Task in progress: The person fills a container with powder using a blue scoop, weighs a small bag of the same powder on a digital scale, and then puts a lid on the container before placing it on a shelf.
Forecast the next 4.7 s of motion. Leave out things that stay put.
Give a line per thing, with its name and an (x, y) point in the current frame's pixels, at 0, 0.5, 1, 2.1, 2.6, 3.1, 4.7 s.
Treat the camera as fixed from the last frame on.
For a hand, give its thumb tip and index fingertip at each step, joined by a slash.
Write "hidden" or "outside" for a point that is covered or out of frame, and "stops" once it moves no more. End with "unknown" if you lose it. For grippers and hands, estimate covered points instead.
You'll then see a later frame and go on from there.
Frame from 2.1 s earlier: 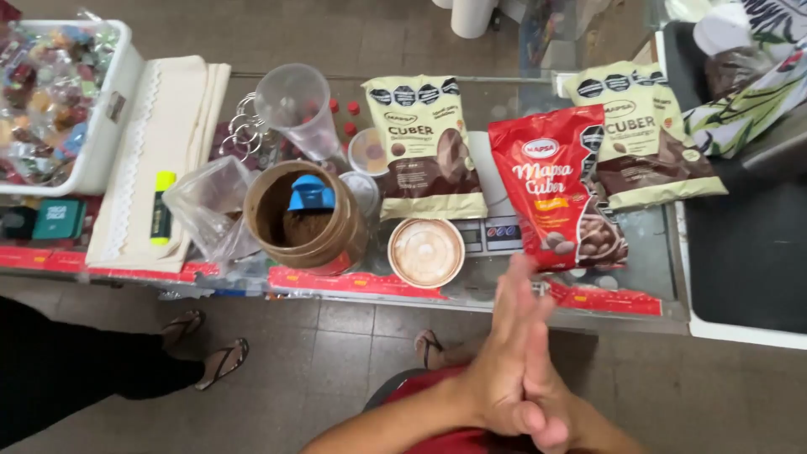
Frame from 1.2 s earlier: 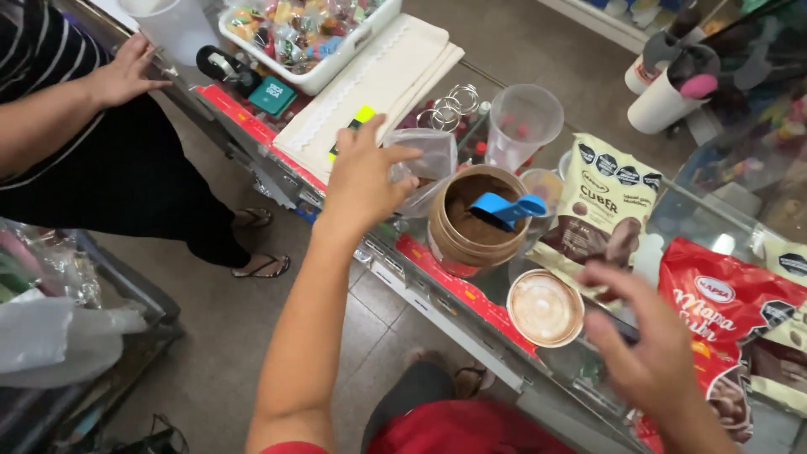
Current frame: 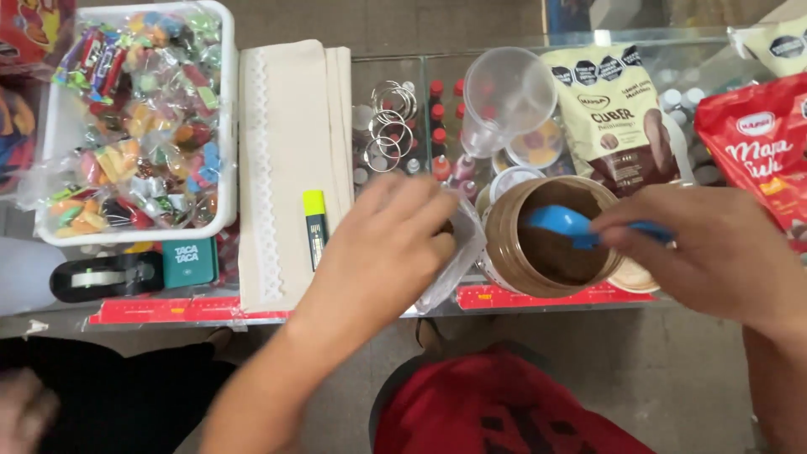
blue scoop: (583, 228) (582, 242) (619, 221) (454, 256) (409, 257) hidden hidden
small clear plastic bag of powder: (456, 250) (470, 265) (448, 257) (437, 274) (417, 288) (429, 276) outside
left hand: (447, 239)/(428, 249) (475, 301)/(466, 244) (436, 260)/(386, 180) (398, 248)/(397, 212) (375, 254)/(371, 220) (443, 327)/(370, 210) unknown
right hand: (609, 235)/(598, 226) (610, 219)/(591, 229) (683, 171)/(670, 191) (445, 261)/(450, 250) (420, 281)/(435, 271) unknown

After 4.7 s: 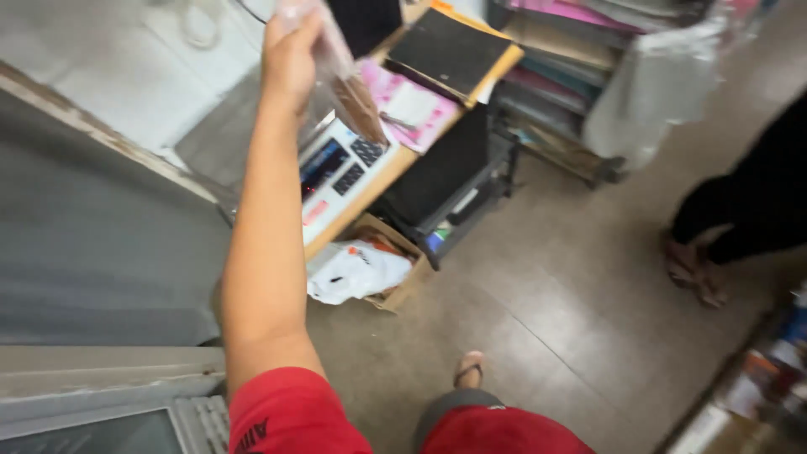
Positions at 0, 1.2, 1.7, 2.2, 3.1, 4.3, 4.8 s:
small clear plastic bag of powder: (340, 78) (257, 101) (334, 76) outside outside outside outside
left hand: (319, 16)/(309, 5) (236, 22)/(197, 33) (306, 57)/(305, 70) outside outside outside outside

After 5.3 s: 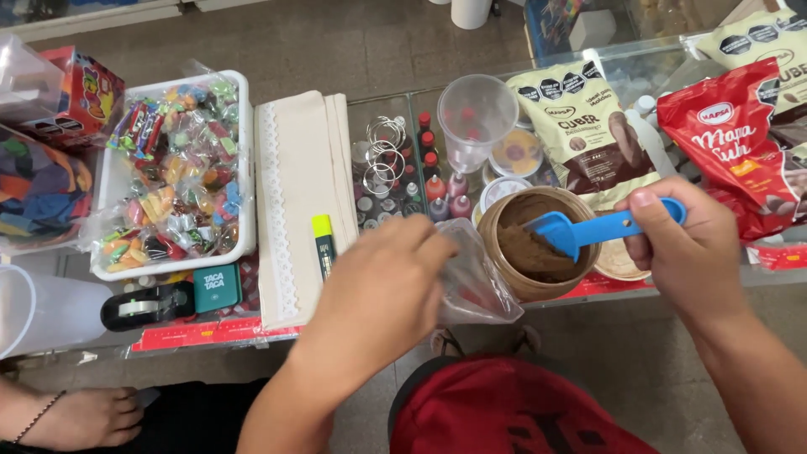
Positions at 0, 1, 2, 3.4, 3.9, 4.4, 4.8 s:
blue scoop: (586, 230) (553, 247) (625, 209) (410, 258) (591, 230) (450, 295) hidden
small clear plastic bag of powder: (473, 271) (463, 271) (455, 264) (416, 271) (439, 260) outside outside
left hand: (425, 278)/(444, 255) (430, 288)/(444, 289) (419, 298)/(429, 293) (379, 280)/(385, 290) (455, 274)/(410, 203) outside outside
right hand: (637, 192)/(624, 217) (579, 225)/(574, 230) (707, 163)/(697, 181) (446, 271)/(464, 272) (664, 191)/(643, 204) (496, 435)/(475, 399) outside

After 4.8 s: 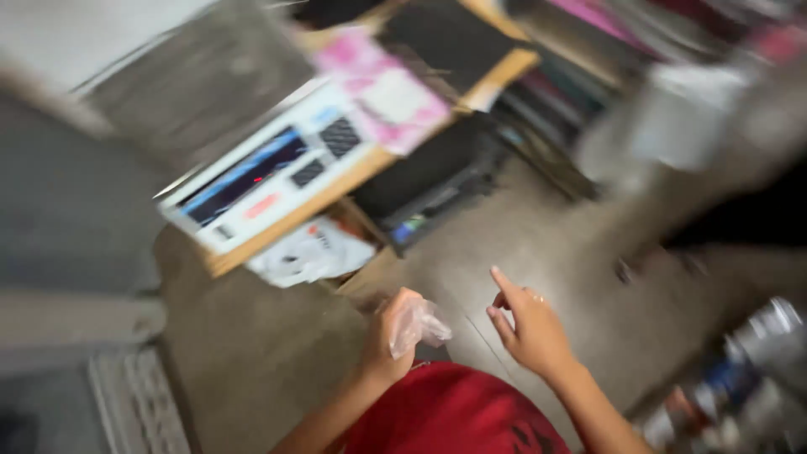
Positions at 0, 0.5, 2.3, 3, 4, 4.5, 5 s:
small clear plastic bag of powder: (416, 325) (230, 201) (120, 38) (95, 50) (163, 55) (120, 47) (120, 47)
left hand: (416, 316)/(422, 314) (223, 208)/(215, 204) (64, 17)/(69, 34) (22, 0)/outside (115, 58)/(129, 63) (67, 330)/(48, 322) outside
right hand: (490, 311)/(491, 271) (368, 170)/(360, 136) unknown

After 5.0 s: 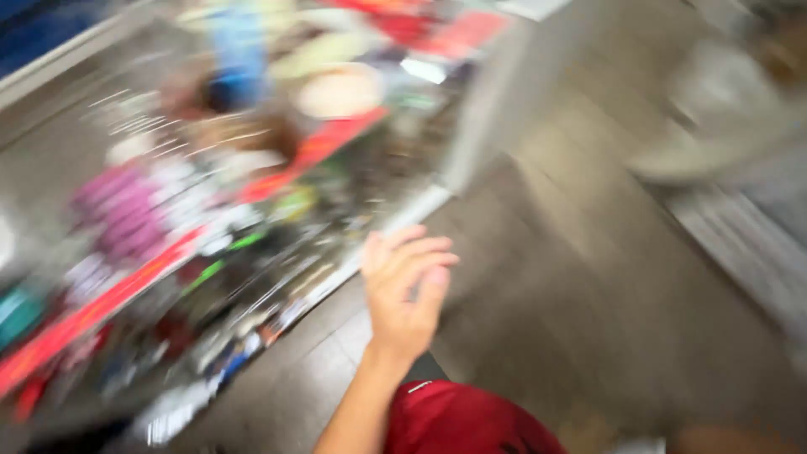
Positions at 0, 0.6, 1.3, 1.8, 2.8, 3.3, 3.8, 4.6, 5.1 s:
plastic jar of brown powder: hidden (288, 89) (287, 134) (458, 446) outside outside outside outside outside
blue scoop: hidden (323, 98) (311, 123) (390, 388) outside outside outside outside outside
left hand: (442, 269)/(456, 265) (340, 139)/(227, 87) (337, 138)/(285, 146) (473, 389)/outside outside outside outside outside outside
right hand: (665, 441)/(675, 424) (329, 95)/(355, 78) (321, 108)/(336, 103) (351, 379)/(358, 370) outside outside outside outside unknown

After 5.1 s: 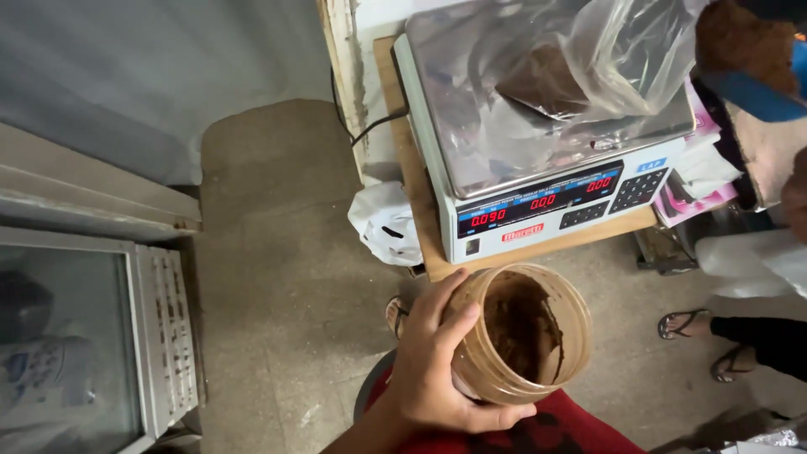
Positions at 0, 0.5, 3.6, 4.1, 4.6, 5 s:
plastic jar of brown powder: (520, 334) (521, 328) (450, 358) (444, 347) (464, 351) (482, 354)
blue scoop: (723, 276) (727, 256) hidden hidden hidden (515, 353)
left hand: (529, 414)/(475, 305) (531, 397)/(492, 298) (476, 418)/(410, 342) (469, 406)/(405, 331) (475, 409)/(436, 358) (495, 413)/(454, 374)

